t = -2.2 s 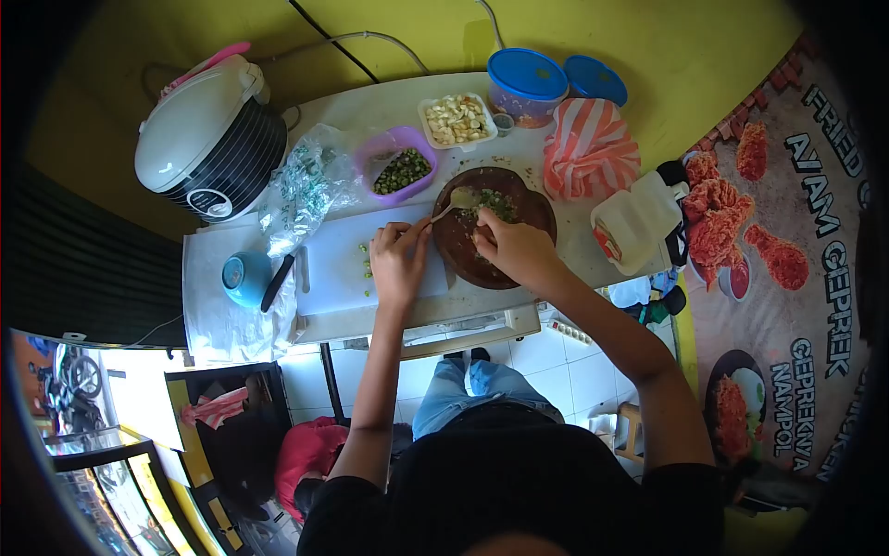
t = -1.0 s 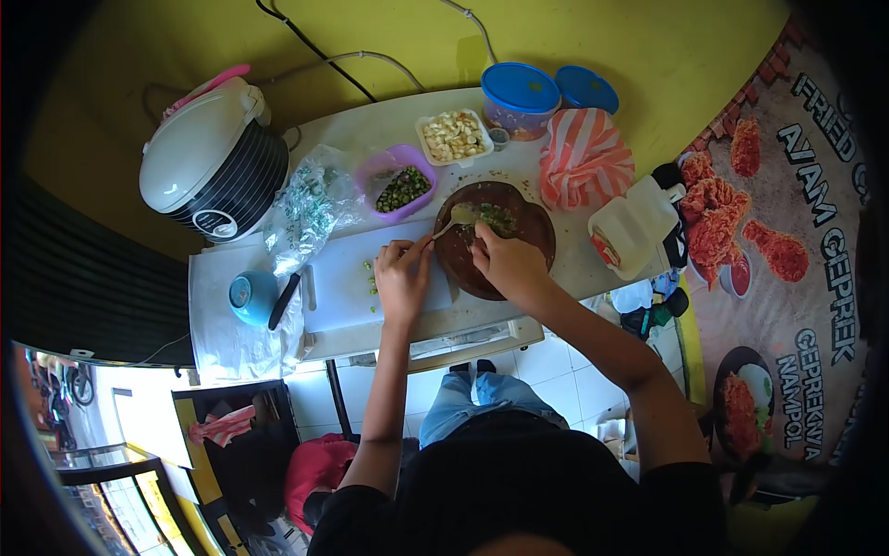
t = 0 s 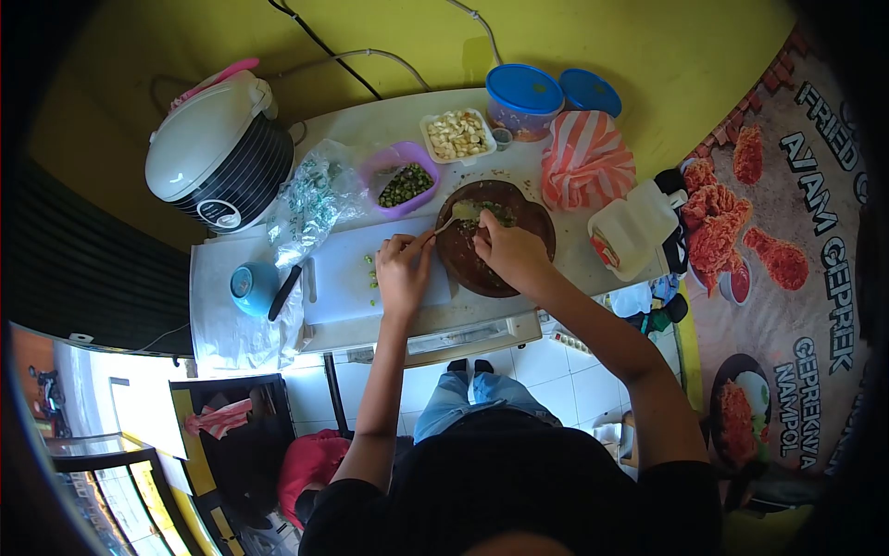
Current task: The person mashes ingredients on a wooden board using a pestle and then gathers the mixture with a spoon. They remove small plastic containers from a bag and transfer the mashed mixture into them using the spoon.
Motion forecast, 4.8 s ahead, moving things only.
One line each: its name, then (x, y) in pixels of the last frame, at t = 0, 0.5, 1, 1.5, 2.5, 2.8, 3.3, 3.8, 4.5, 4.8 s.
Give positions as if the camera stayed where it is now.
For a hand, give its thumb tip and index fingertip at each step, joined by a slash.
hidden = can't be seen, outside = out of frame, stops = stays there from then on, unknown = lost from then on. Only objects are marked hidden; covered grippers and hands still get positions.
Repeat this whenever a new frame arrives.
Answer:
wooden pestle: (483, 238) (487, 254) (486, 250) (483, 239) (516, 241) (525, 246) (497, 251) (515, 218) (484, 250) (483, 241)
right hand: (478, 245)/(483, 225) (477, 242)/(484, 229) (478, 250)/(481, 229) (473, 240)/(482, 225) (503, 216)/(505, 218) (516, 224)/(517, 226) (489, 256)/(496, 243) (511, 196)/(514, 197) (474, 254)/(480, 234) (474, 248)/(483, 229)

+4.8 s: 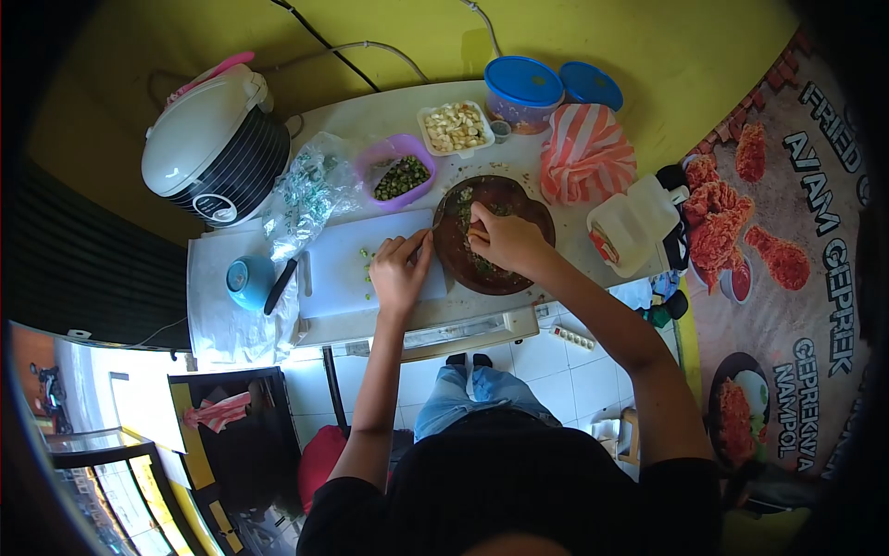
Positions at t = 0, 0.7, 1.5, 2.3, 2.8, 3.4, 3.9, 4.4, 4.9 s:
wooden pestle: (479, 235) (484, 238) (514, 212) (482, 240) (480, 234) (478, 206) (477, 229) (480, 228) (490, 236)
right hand: (471, 242)/(480, 223) (476, 244)/(482, 224) (510, 183)/(511, 194) (476, 238)/(481, 226) (474, 235)/(479, 220) (463, 184)/(476, 180) (471, 215)/(479, 203) (477, 219)/(479, 205) (478, 216)/(485, 208)

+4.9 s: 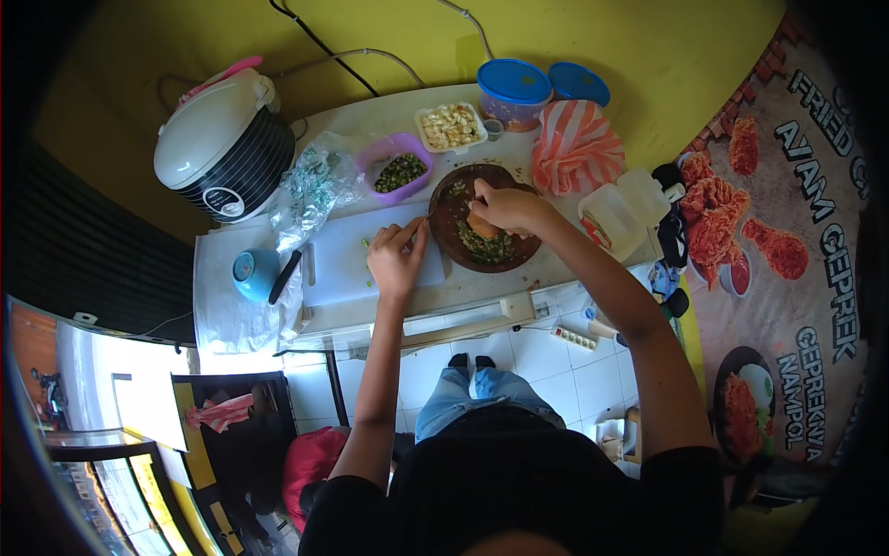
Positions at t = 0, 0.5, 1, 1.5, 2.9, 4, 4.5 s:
wooden pestle: (485, 224) (480, 225) (473, 212) (481, 231) (479, 221) (471, 205) (479, 211)
right hand: (472, 204)/(479, 198) (477, 217)/(481, 205) (471, 201)/(474, 189) (474, 217)/(480, 203) (471, 209)/(477, 193) (464, 198)/(469, 182) (469, 196)/(480, 190)

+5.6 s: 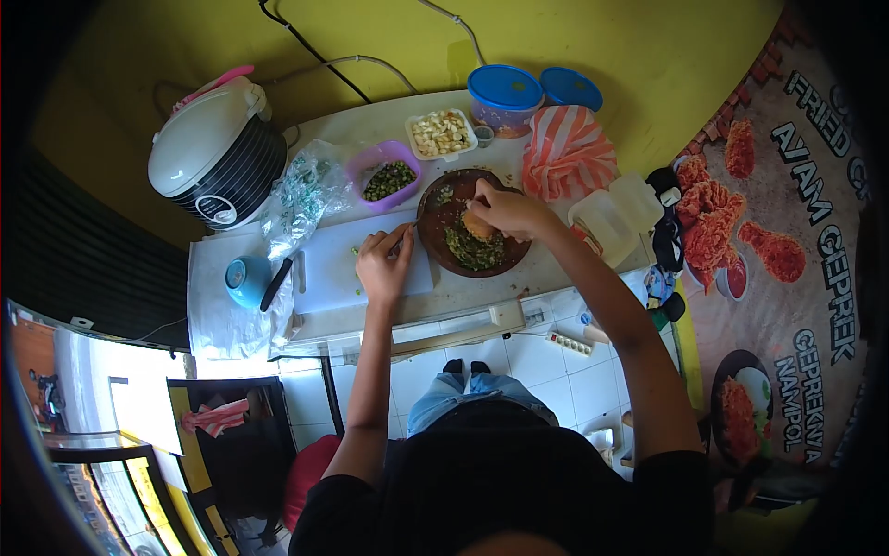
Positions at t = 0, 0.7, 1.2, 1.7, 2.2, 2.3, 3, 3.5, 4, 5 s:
wooden pestle: (481, 222) (458, 211) (470, 224) (449, 235) (451, 231) (453, 235) (465, 233) (468, 231) (489, 250) (475, 246)
right hand: (471, 206)/(480, 204) (451, 203)/(456, 189) (450, 206)/(462, 206) (436, 232)/(440, 216) (443, 220)/(449, 204) (446, 225)/(455, 209) (461, 232)/(465, 214) (458, 224)/(466, 210) (497, 269)/(489, 241) (479, 264)/(475, 238)

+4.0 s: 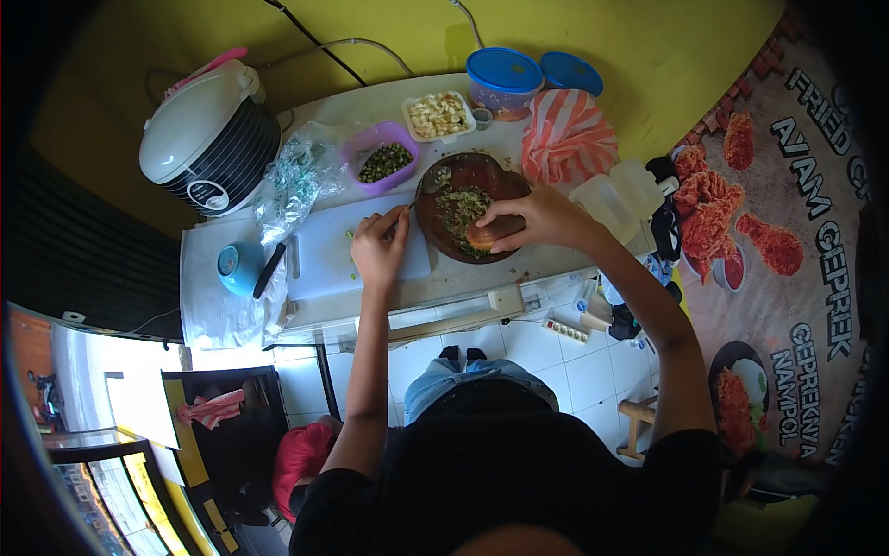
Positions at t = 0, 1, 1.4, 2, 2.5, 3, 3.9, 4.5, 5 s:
wooden pestle: (489, 232) (474, 228) (465, 225) (473, 194) (466, 198) (465, 210) (476, 209) (462, 213) (490, 221)
right hand: (498, 252)/(489, 223) (478, 246)/(474, 220) (464, 240)/(465, 216) (461, 196)/(472, 178) (460, 202)/(460, 181) (461, 209)/(459, 188) (464, 205)/(475, 186) (453, 218)/(463, 199) (476, 226)/(483, 207)

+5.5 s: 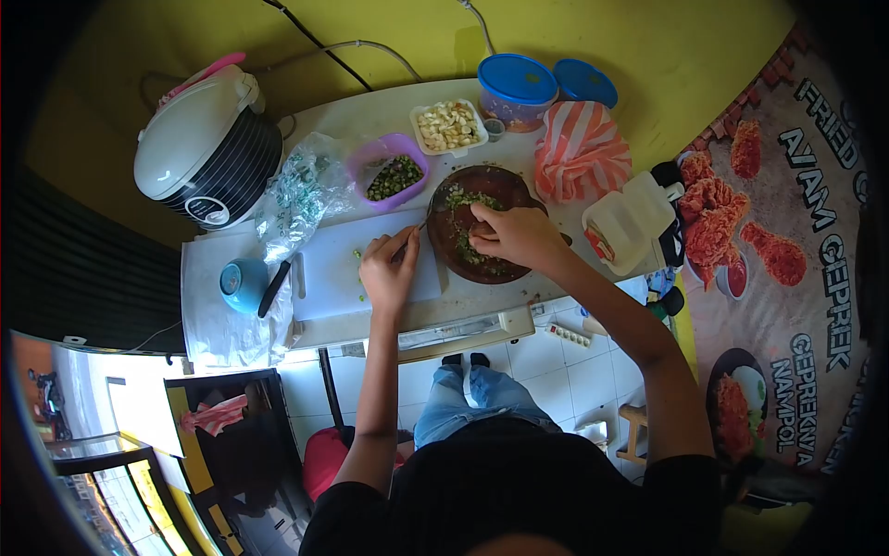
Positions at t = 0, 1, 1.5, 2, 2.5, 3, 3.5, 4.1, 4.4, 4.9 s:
wooden pestle: (486, 234) (475, 231) (477, 230) (502, 227) (466, 186) (489, 229) (475, 226) (477, 228) (468, 212) (466, 225)
metal spoon: (425, 221) (426, 219) (425, 218) (425, 220) (433, 228) (424, 227) (442, 234) (424, 224) stops
left hand: (413, 235)/(410, 228) (412, 238)/(409, 229) (411, 235)/(408, 226) (414, 239)/(412, 231) (417, 245)/(414, 241) (412, 235)/(406, 234) (428, 246)/(424, 242) (412, 238)/(407, 235) stops
right hand: (477, 244)/(483, 219) (461, 212)/(470, 199) (469, 223)/(478, 203) (491, 203)/(502, 211) (454, 172)/(470, 174) (478, 218)/(492, 205) (469, 214)/(484, 206) (463, 215)/(476, 206) (458, 196)/(469, 190) (459, 213)/(466, 201)

